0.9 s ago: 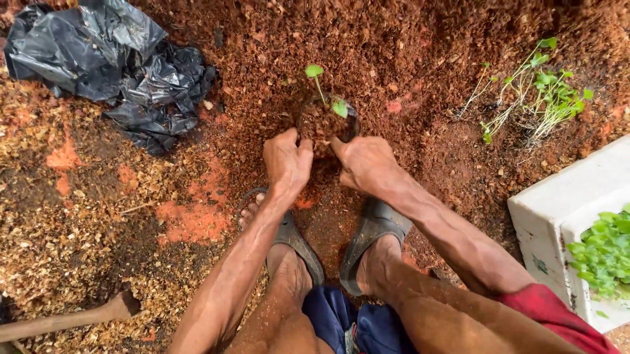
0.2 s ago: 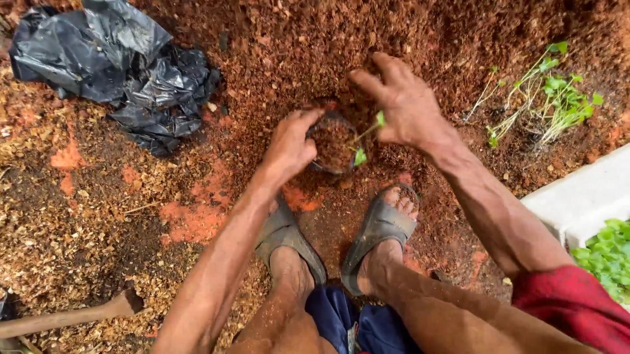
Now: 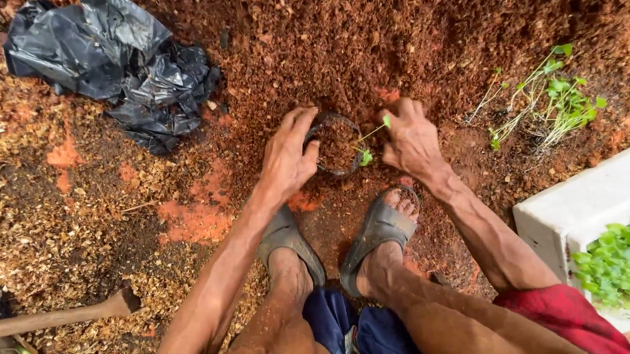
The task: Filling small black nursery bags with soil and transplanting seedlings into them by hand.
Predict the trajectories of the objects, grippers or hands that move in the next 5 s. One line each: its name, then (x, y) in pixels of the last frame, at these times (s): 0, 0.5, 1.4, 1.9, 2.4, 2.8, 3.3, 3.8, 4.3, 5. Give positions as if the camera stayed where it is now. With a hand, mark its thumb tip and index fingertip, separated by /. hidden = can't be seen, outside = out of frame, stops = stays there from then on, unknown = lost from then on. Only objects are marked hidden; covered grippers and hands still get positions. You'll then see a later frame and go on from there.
two-leaf green seedling: (372, 137) (368, 146) (348, 131) (357, 148) (343, 143) (321, 139) stops
left hand: (315, 146)/(317, 111) (355, 147)/(355, 144) (315, 157)/(307, 122) (320, 159)/(305, 107) (338, 147)/(311, 97) (326, 150)/(309, 103) (327, 151)/(310, 110) (328, 147)/(311, 108) (327, 147)/(310, 108) (325, 151)/(313, 109)
right hand: (395, 140)/(388, 121) (420, 142)/(417, 117) (376, 167)/(351, 142) (408, 49)/outside (382, 131)/(377, 111) (372, 167)/(363, 147) (363, 148)/(365, 141) (363, 147)/(365, 136) (370, 141)/(359, 125) (367, 135)/(364, 121)

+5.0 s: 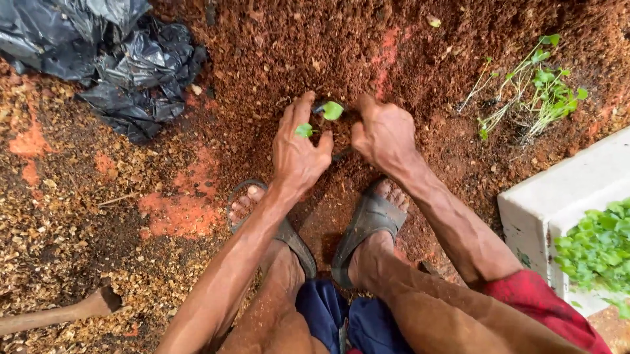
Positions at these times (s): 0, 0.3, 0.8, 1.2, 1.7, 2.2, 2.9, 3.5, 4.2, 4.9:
two-leaf green seedling: (319, 120) (318, 118) (325, 122) (318, 125) (325, 123) (316, 135) (310, 142) (316, 138) (315, 125) (319, 121)
left hand: (323, 138)/(311, 94) (302, 128)/(305, 96) (315, 112)/(319, 113) (306, 119)/(309, 123) (312, 116)/(323, 93) (299, 116)/(300, 109) (302, 108)/(311, 93) (308, 120)/(316, 98) (324, 145)/(315, 98) (320, 152)/(293, 111)
right hand: (365, 122)/(362, 107) (366, 115)/(352, 102) (337, 110)/(334, 102) (348, 122)/(350, 109) (356, 149)/(364, 146) (364, 125)/(357, 116) (371, 40)/outside (358, 136)/(349, 126) (392, 158)/(385, 133) (378, 148)/(352, 134)

